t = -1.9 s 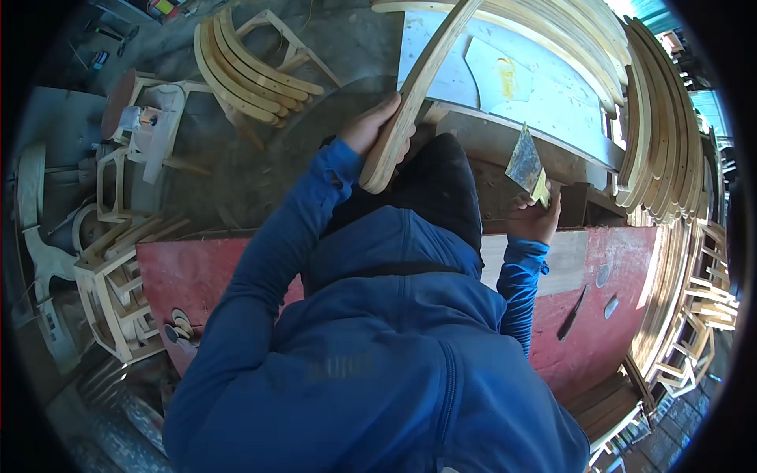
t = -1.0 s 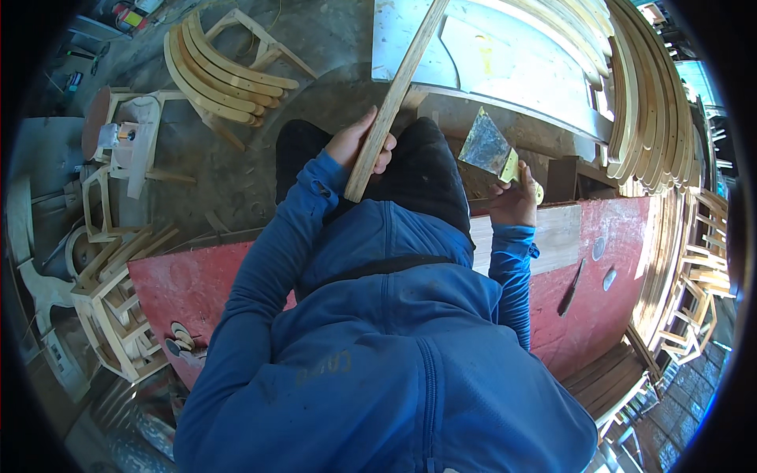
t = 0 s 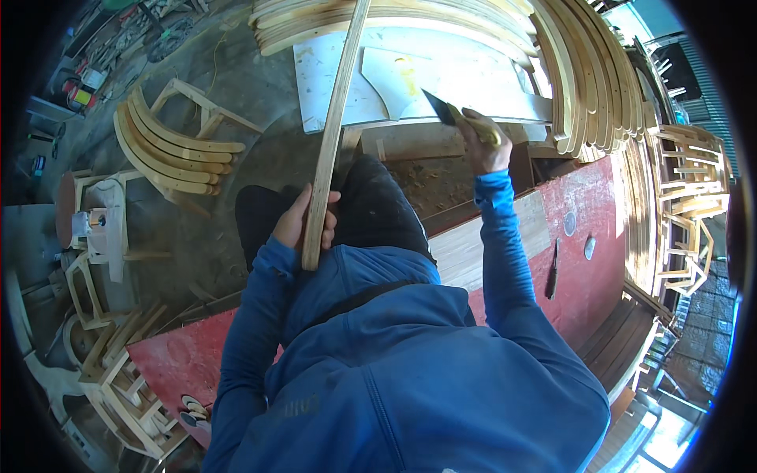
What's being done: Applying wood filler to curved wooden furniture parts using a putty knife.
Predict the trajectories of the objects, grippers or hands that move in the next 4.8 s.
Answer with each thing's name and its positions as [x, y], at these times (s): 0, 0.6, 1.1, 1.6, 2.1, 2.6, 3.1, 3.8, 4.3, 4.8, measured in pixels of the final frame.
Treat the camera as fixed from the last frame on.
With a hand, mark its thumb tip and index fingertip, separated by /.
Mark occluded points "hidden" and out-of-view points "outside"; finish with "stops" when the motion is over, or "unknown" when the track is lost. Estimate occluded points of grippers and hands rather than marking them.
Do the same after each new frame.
curved wooden slat: [336, 109] [333, 100] [330, 106] [328, 121] [326, 143] [326, 141] [324, 143] [333, 140] [335, 140] [326, 146]
yellow-handled putty knife: [459, 118] [416, 65] [417, 72] [428, 123] [393, 215] [379, 236] [384, 246] [380, 230] [397, 225] [363, 248]
left hand: [303, 188]/[336, 199] [300, 219]/[316, 218] [289, 215]/[314, 217] [288, 211]/[316, 224] [294, 208]/[319, 219] [294, 207]/[321, 223] [297, 207]/[322, 221] [299, 209]/[328, 221] [302, 208]/[331, 204] [297, 210]/[315, 193]
right hand: [461, 123]/[465, 113] [411, 70]/[410, 62] [420, 79]/[417, 70] [449, 118]/[447, 107] [405, 232]/[404, 216] [404, 264]/[392, 247] [414, 278]/[395, 258] [409, 270]/[387, 251] [420, 235]/[417, 223] [398, 275]/[370, 263]

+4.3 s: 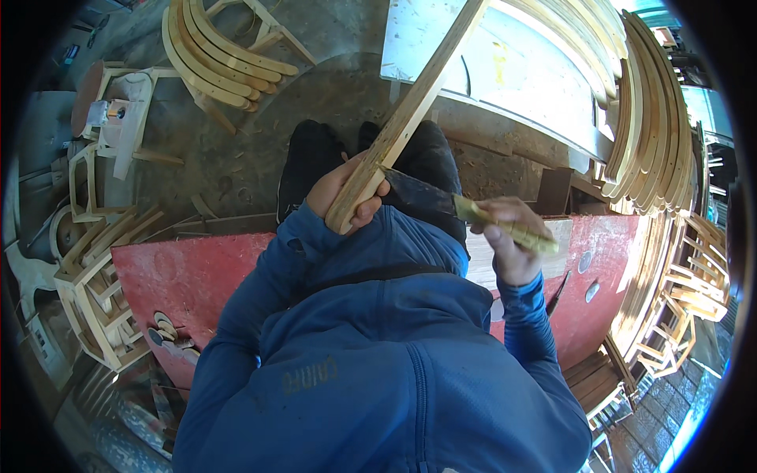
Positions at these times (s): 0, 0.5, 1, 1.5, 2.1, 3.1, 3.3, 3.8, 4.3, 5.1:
curved wooden slat: [419, 95] [405, 97] [403, 98] [405, 93] [398, 94] [395, 86] [378, 87] [371, 90] [384, 81] [412, 48]
yellow-handled putty knife: [464, 207] [420, 218] [440, 205] [446, 189] [418, 196] [456, 180] [464, 174] [465, 154] [489, 136] [494, 139]
left hand: [358, 152]/[390, 158] [351, 152]/[374, 141] [348, 152]/[374, 143] [350, 149]/[376, 147] [346, 151]/[366, 144] [330, 149]/[355, 146] [306, 161]/[327, 155] [303, 178]/[316, 168] stops
right hand: [484, 225]/[484, 212] [445, 257]/[426, 236] [453, 231]/[454, 210] [460, 209]/[463, 193] [440, 241]/[428, 216] [466, 212]/[467, 194] [474, 202]/[477, 186] [474, 184]/[477, 161] [488, 172]/[497, 141] [488, 173]/[501, 144]

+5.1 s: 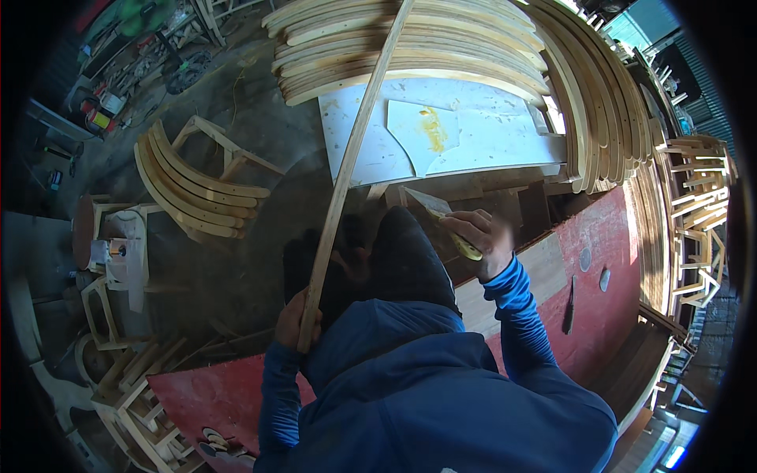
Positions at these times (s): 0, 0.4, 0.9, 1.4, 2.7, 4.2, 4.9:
curved wooden slat: [352, 151] [349, 149] [345, 140] [340, 147] [321, 104] [363, 202] [375, 171]
yellow-handled putty knife: [441, 216] [453, 217] [467, 186] [375, 103] [429, 33] [527, 207] [473, 157]
left hand: [297, 294]/[313, 287] [295, 299]/[309, 289] [288, 309]/[294, 293] [307, 313]/[301, 294] [99, 379]/[99, 301] [320, 283]/[349, 280] [335, 299]/[345, 285]
right hand: [447, 246]/[448, 220] [459, 241]/[458, 218] [460, 192]/[457, 179] [353, 107]/[379, 116] [380, 66]/[357, 56] [569, 196]/[546, 196] [474, 162]/[474, 150]

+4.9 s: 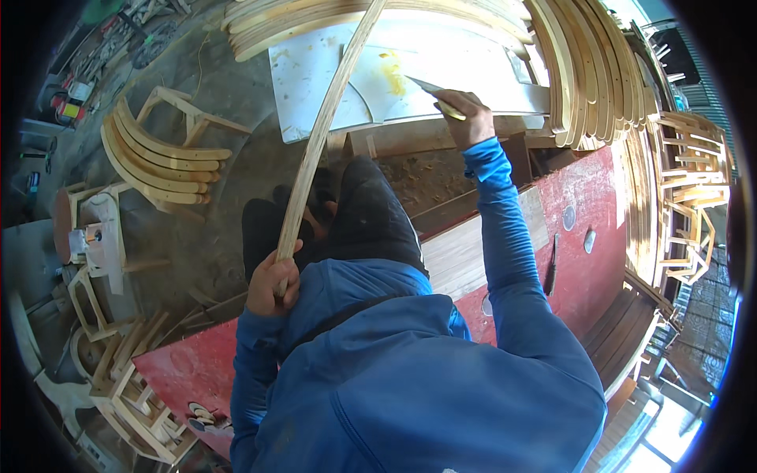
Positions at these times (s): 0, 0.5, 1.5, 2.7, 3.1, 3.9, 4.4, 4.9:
curved wooden slat: [324, 118] [326, 109] [328, 123] [326, 129] [324, 136] [329, 127] [342, 128] [331, 139]
yellow-handled putty knife: [438, 99] [407, 63] [400, 136] [403, 152] [372, 188] [384, 186] [411, 128] [407, 160]
right hand: [439, 105]/[439, 92] [408, 71]/[405, 60] [411, 153]/[409, 137] [413, 180]/[405, 161] [390, 229]/[374, 209] [398, 207]/[392, 189] [442, 127]/[431, 119] [424, 183]/[426, 166]

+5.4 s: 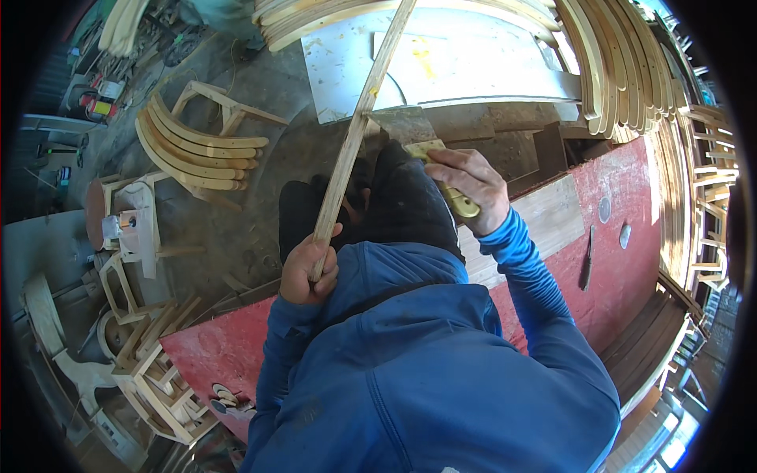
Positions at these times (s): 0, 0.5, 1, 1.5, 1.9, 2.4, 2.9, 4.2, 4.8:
curved wooden slat: [360, 121] [362, 106] [360, 108] [359, 113] [360, 111] [361, 108] [361, 110] [366, 103] [364, 111]
yellow-handled putty knife: [427, 155] [437, 106] [427, 131] [415, 165] [415, 174] [445, 61] [417, 153] [444, 75] [434, 123]
right hand: [445, 192]/[437, 170] [451, 120]/[450, 106] [449, 146]/[444, 131] [437, 202]/[425, 183] [440, 204]/[426, 185] [465, 43]/[461, 44] [432, 177]/[423, 161] [466, 88]/[462, 73] [445, 161]/[439, 136]

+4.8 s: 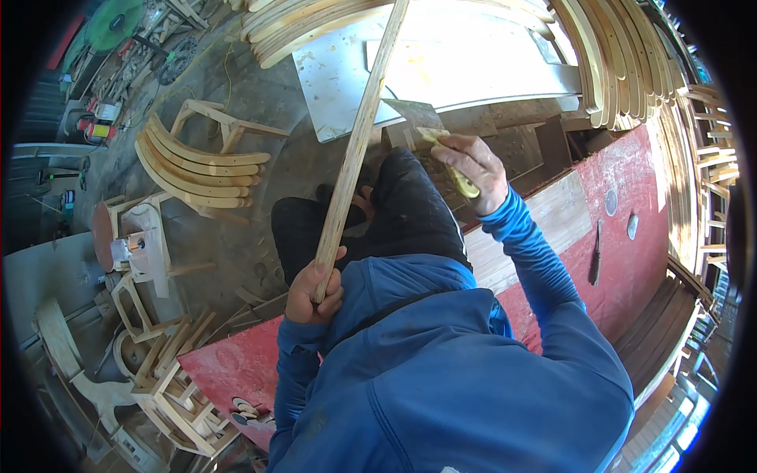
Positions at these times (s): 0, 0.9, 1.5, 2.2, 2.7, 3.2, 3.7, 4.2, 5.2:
curved wooden slat: [362, 128] [360, 127] [365, 121] [365, 113] [366, 114] [364, 115] [369, 118] [363, 121] [373, 124]
yellow-handled putty knife: [434, 137] [418, 136] [411, 128] [413, 161] [408, 153] [410, 128] [430, 121] [433, 116] [441, 118]
left hand: [318, 263]/[341, 251] [319, 264]/[340, 250] [314, 263]/[341, 251] [324, 266]/[340, 250] [325, 267]/[340, 249] [326, 267]/[339, 249] [311, 261]/[340, 247] [308, 259]/[335, 246] [302, 254]/[343, 247]
right hand: [448, 175]/[441, 151] [434, 179]/[417, 157] [424, 166]/[408, 150] [435, 197]/[416, 179] [429, 188]/[406, 170] [432, 161]/[410, 140] [444, 141]/[443, 126] [454, 133]/[451, 113] [463, 132]/[457, 117]

